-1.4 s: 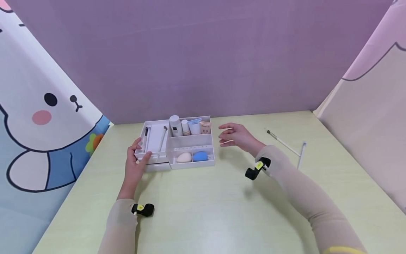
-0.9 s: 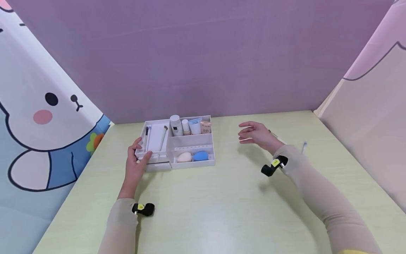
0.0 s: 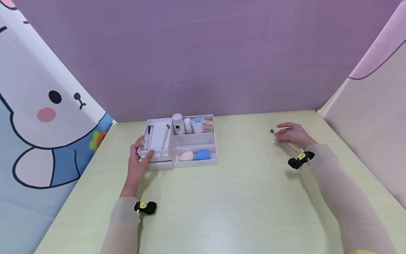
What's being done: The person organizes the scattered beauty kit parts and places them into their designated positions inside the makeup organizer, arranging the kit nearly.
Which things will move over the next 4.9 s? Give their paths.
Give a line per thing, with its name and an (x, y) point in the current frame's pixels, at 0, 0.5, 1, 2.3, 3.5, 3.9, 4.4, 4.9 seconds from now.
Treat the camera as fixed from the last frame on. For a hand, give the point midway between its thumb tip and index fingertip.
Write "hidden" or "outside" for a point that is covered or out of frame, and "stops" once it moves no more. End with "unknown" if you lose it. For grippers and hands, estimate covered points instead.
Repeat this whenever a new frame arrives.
white makeup brush with dark bristles: (285, 143) (285, 143) (284, 143) (277, 148) (257, 148) (252, 147) (246, 147) (240, 146)
right hand: (276, 132) (285, 132) (284, 142) (274, 145) (255, 145) (250, 145) (244, 144) (238, 144)

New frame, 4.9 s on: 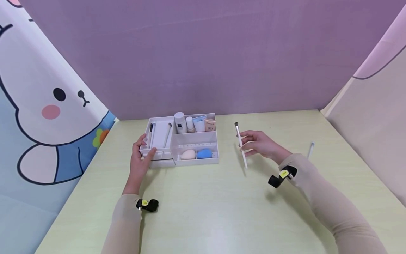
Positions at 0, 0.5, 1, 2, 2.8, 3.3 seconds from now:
white makeup brush with dark bristles: (242, 145) (231, 145) (222, 145) (197, 145) (179, 145) (170, 141)
right hand: (240, 143) (229, 142) (220, 143) (194, 142) (176, 141) (168, 138)

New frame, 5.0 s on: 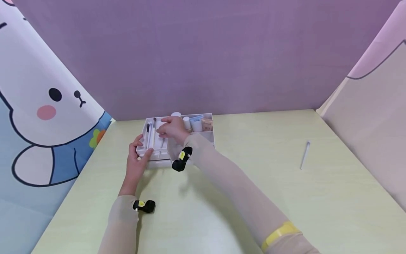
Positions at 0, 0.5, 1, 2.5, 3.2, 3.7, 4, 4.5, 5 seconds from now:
right hand: (157, 126) (157, 125) (164, 126) (238, 128) (272, 133) (291, 135) (299, 139) (304, 152) (302, 152)

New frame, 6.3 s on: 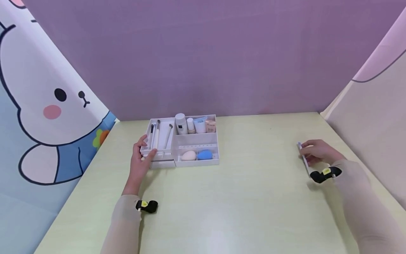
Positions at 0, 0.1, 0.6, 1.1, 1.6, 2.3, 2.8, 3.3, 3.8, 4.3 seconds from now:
pale lavender cosmetic pencil: (304, 159) (301, 160) (281, 157) (264, 159) (254, 158) (238, 158) (223, 155) (210, 155) (201, 153) (191, 151)
right hand: (299, 152) (296, 151) (277, 147) (262, 149) (252, 148) (235, 147) (220, 145) (207, 145) (197, 143) (188, 141)

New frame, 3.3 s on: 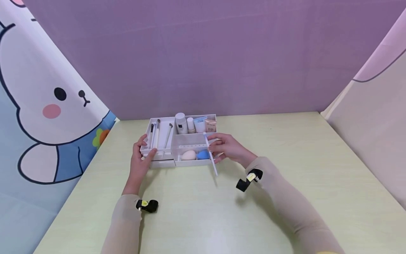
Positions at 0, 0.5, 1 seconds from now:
pale lavender cosmetic pencil: (211, 154) (201, 152) (191, 150)
right hand: (207, 145) (197, 143) (188, 140)

